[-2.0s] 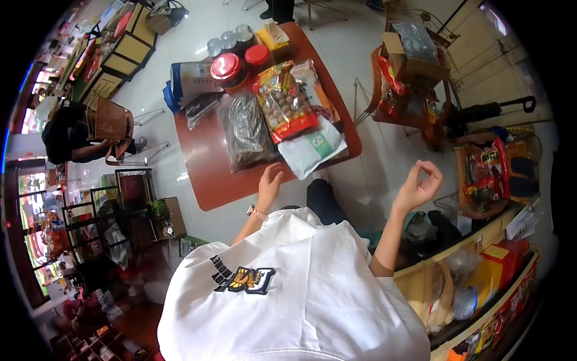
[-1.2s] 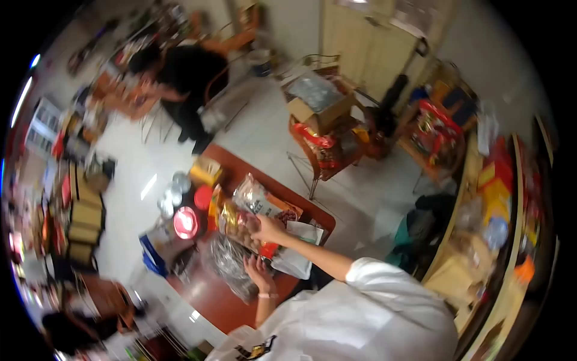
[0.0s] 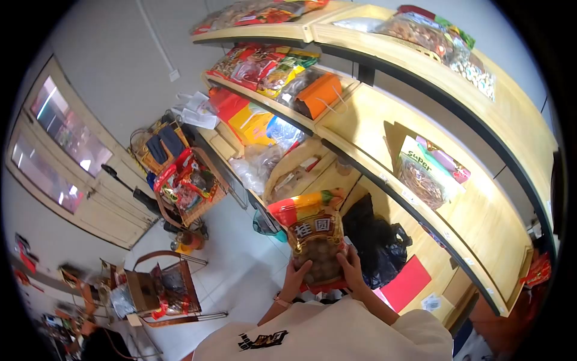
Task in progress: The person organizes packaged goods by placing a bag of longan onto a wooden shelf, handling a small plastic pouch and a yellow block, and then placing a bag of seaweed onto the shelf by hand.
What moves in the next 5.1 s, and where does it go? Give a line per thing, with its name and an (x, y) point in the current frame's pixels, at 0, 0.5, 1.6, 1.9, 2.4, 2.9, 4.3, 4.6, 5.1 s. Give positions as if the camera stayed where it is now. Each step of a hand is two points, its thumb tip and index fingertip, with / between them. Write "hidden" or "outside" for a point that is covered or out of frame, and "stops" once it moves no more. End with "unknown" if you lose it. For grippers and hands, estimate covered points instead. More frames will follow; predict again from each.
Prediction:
red and yellow bag of dried longan: (314, 240) (338, 166) (356, 108) (354, 111) (350, 136) stops
thin purple stick with black knob and handle: (336, 210) (336, 210) (336, 210) (336, 210) (336, 210) (336, 210) (341, 211) (343, 211) (352, 292)
left hand: (309, 262)/(306, 253) (320, 174)/(315, 159) (346, 122)/(349, 109) (346, 124)/(349, 112) stops
right hand: (338, 255)/(339, 247) (350, 181)/(356, 176) (330, 104)/(336, 94) (229, 134)/(215, 128) (233, 143)/(224, 133) (307, 135)/(307, 128) (321, 241)/(327, 242) (323, 240)/(329, 246) (306, 303)/(303, 309)

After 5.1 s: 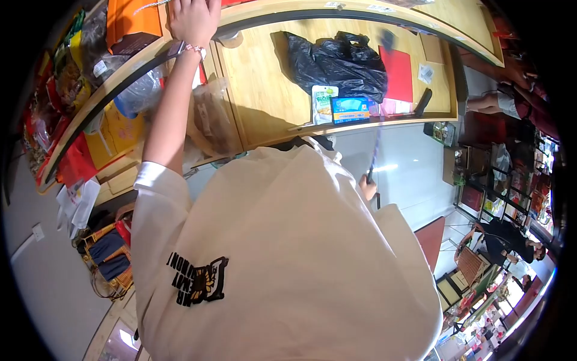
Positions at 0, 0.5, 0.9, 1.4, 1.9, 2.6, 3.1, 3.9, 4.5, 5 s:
thin purple stick with black knob and handle: (379, 126) (399, 184) (386, 160) (360, 138) (372, 133) (394, 149) (409, 162) (424, 106) (415, 71) (357, 67)
right hand: (362, 174)/(363, 179) (378, 158)/(371, 159) (370, 153)/(368, 156) (370, 142)/(367, 145) (379, 147)/(374, 149) (384, 151)/(379, 152) (396, 149)/(392, 150) (393, 96)/(400, 96) (360, 90)/(363, 94) (321, 83)/(318, 86)

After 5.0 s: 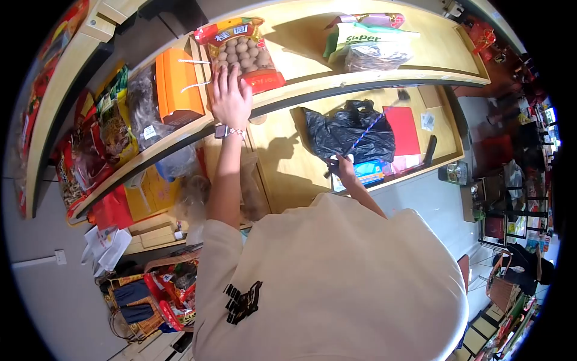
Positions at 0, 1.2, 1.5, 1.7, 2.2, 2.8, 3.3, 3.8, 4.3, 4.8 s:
thin purple stick with black knob and handle: (365, 134) (358, 122) (352, 129) (363, 120) (378, 152) (396, 154) (376, 124) (315, 141) (298, 156) (298, 156)
flat red card: (402, 131) (402, 131) (402, 131) (406, 132) (418, 133) (429, 131) stops
left hand: (242, 79)/(236, 67) (242, 79)/(237, 66) (241, 78)/(237, 65) (242, 78)/(237, 66) (243, 79)/(238, 65) (241, 79)/(236, 68) (242, 79)/(235, 65) (241, 78)/(235, 65) (267, 152)/(263, 142) (293, 216)/(293, 216)
right hand: (336, 153)/(335, 156) (340, 115)/(332, 114) (329, 122)/(314, 115) (348, 113)/(336, 108) (359, 152)/(352, 151) (379, 162)/(377, 163) (352, 151)/(354, 152) (325, 178)/(322, 177) (308, 186)/(307, 187) (359, 186)/(356, 182)

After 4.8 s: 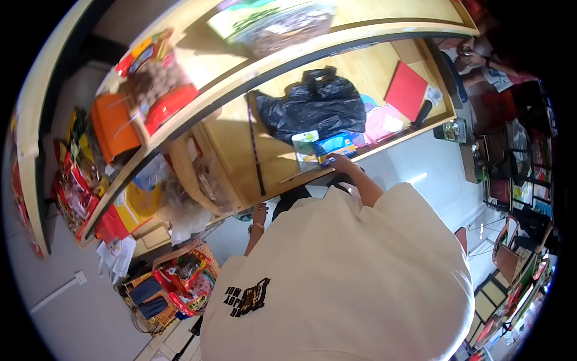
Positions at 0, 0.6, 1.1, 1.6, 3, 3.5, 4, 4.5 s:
small clear zip pouch with white contents: (393, 125) (393, 125) (383, 107) (324, 141) (231, 211) (286, 189) (333, 177) (344, 166)
left hand: (264, 202)/(265, 202) (350, 172)/(349, 171) (356, 161)/(355, 158) (329, 162)/(323, 160) (233, 223)/(235, 217) (283, 201)/(287, 196) (327, 184)/(323, 182) (340, 171)/(335, 170)
right hand: (327, 163)/(325, 158) (396, 126)/(396, 118) (385, 112)/(384, 110) (337, 140)/(328, 138) (235, 202)/(235, 201) (313, 128)/(303, 124) (334, 173)/(328, 173) (348, 162)/(340, 162)

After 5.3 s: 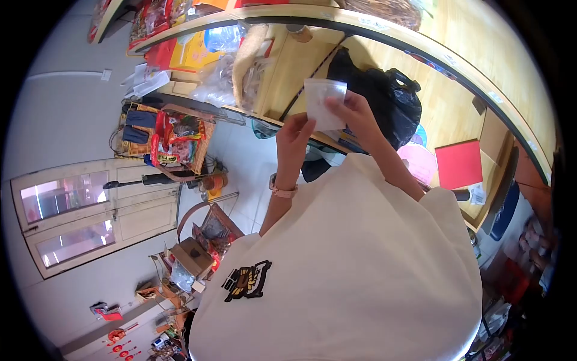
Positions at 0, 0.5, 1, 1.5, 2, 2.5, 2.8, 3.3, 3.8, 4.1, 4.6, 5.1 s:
small clear zip pouch with white contents: (325, 104) (324, 96) (320, 94) (309, 72) (302, 35) (261, 12) (263, 15) (279, 17) (293, 30) (323, 73) (329, 94) (326, 94)
left hand: (313, 122)/(313, 115) (311, 109)/(312, 108) (305, 109)/(304, 106) (298, 77)/(303, 81) (293, 56)/(302, 64) (271, 39)/(282, 37) (271, 42)/(286, 42) (285, 33)/(296, 30) (285, 38)/(304, 42) (324, 76)/(330, 94) (333, 100)/(340, 117) (327, 106)/(336, 114)
right hand: (327, 101)/(322, 97) (326, 103)/(322, 99) (330, 109)/(324, 105) (316, 89)/(309, 84) (321, 50)/(315, 53) (284, 29)/(281, 30) (276, 20)/(267, 26) (291, 14)/(281, 12) (306, 38)/(306, 53) (332, 72)/(329, 84) (339, 98)/(336, 107) (335, 103)/(334, 112)

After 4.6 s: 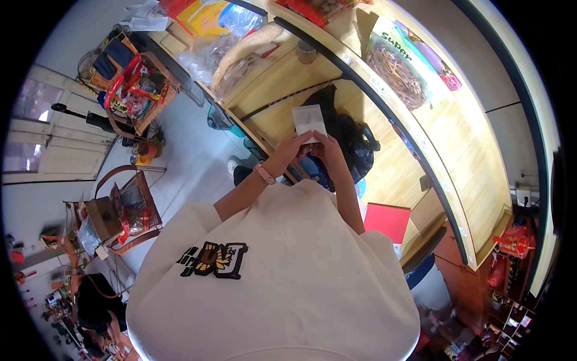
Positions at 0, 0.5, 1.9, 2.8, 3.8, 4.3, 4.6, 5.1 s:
left hand: (311, 131)/(309, 147) (302, 132)/(304, 142) (133, 128)/(138, 126) (24, 112)/(28, 114) unknown
right hand: (316, 131)/(308, 137) (310, 134)/(304, 139) (226, 126)/(226, 129) (178, 100)/(181, 100) unknown

